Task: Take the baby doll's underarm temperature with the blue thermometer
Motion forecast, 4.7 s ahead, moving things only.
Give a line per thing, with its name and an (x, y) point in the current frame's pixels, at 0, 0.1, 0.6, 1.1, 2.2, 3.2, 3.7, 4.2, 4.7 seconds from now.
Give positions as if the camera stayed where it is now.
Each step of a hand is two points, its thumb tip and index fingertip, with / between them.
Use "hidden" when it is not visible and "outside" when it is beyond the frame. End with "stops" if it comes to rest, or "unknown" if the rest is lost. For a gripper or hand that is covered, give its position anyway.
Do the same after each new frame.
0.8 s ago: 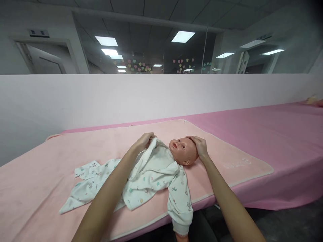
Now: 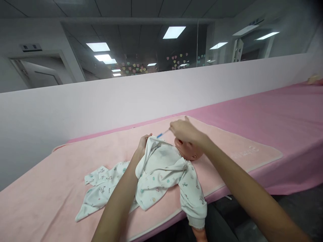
blue-tipped glass thermometer: hidden (168, 112) (161, 131) (167, 137) (214, 170) stops
left hand: (154, 134)/(152, 140) (156, 134)/(157, 140) (176, 147)/(175, 145) (178, 150)/(174, 150) (172, 144)/(171, 148) (171, 153)/(172, 154) (172, 153)/(171, 155) (171, 153)/(172, 154) (169, 152)/(168, 156)

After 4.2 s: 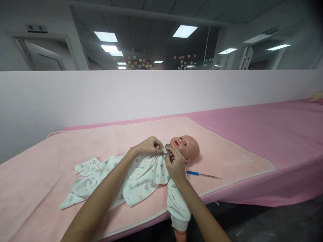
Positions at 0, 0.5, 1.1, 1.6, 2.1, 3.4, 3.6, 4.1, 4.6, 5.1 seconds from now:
left hand: (164, 154)/(165, 154) (163, 152)/(161, 156) (160, 169)/(159, 165) (156, 171)/(155, 168) (159, 157)/(159, 158) (157, 161)/(160, 161) (157, 161)/(154, 164) (147, 171)/(137, 171) (149, 170)/(145, 168) (149, 173)/(151, 170)
right hand: (168, 153)/(164, 150) (169, 151)/(165, 150) (163, 162)/(156, 160) (169, 160)/(164, 162) (166, 161)/(163, 161) (164, 158)/(162, 158) (165, 158)/(162, 158) (167, 158)/(163, 158) (152, 168)/(146, 164) (153, 167)/(150, 167)

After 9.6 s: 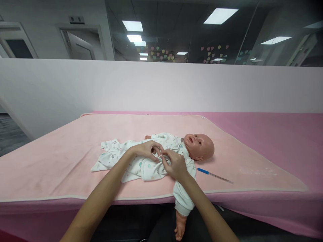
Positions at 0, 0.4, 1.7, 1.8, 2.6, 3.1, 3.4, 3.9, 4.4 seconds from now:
left hand: (158, 164)/(165, 156) (158, 163)/(163, 156) (158, 161)/(161, 157) (158, 160)/(162, 157) (162, 156)/(160, 156) (156, 160)/(158, 156) (151, 160)/(149, 160) (150, 150)/(141, 155) (148, 150)/(139, 154)
right hand: (164, 156)/(161, 155) (165, 158)/(162, 156) (167, 155)/(164, 156) (168, 155)/(164, 155) (167, 154)/(164, 155) (170, 150)/(168, 151) (169, 150)/(169, 150) (203, 166)/(199, 162) (224, 172)/(222, 174)

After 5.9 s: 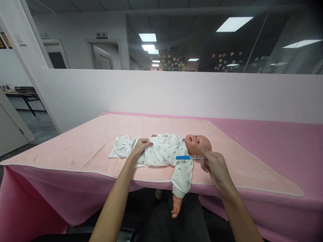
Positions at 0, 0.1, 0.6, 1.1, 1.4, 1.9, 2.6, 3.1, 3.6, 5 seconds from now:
blue-tipped glass thermometer: (192, 157) (190, 157) (188, 158) (234, 139) (199, 161) (189, 166) (177, 169) (189, 167) (183, 169) (208, 160)
left hand: (153, 144)/(146, 147) (153, 144)/(146, 147) (153, 144)/(146, 146) (153, 144)/(146, 147) (153, 144)/(146, 147) (153, 144)/(145, 146) (153, 143)/(146, 146) (152, 143)/(145, 146) (151, 144)/(145, 149) (155, 145)/(153, 143)
right hand: (199, 147)/(211, 163) (200, 146)/(211, 163) (196, 145)/(210, 161) (205, 142)/(218, 158) (200, 146)/(212, 164) (191, 145)/(202, 163) (189, 149)/(196, 166) (183, 146)/(190, 161) (188, 147)/(197, 163) (203, 142)/(209, 158)

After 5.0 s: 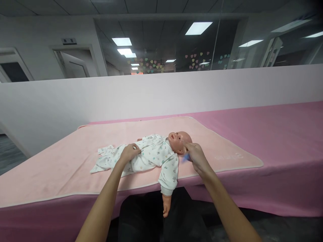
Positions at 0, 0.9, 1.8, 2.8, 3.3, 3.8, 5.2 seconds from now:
blue-tipped glass thermometer: (187, 156) (191, 162) stops
left hand: (140, 151)/(138, 149) (164, 147)/(166, 146) (161, 146)/(161, 148) (160, 146)/(162, 147) (161, 147)/(161, 147) (152, 150)/(154, 147) (151, 150)/(154, 149)
right hand: (181, 140)/(188, 154) (201, 149)/(202, 151) (164, 147)/(158, 142) (164, 146)/(161, 142) (165, 146)/(162, 143) (167, 145)/(164, 143) (155, 150)/(152, 149)

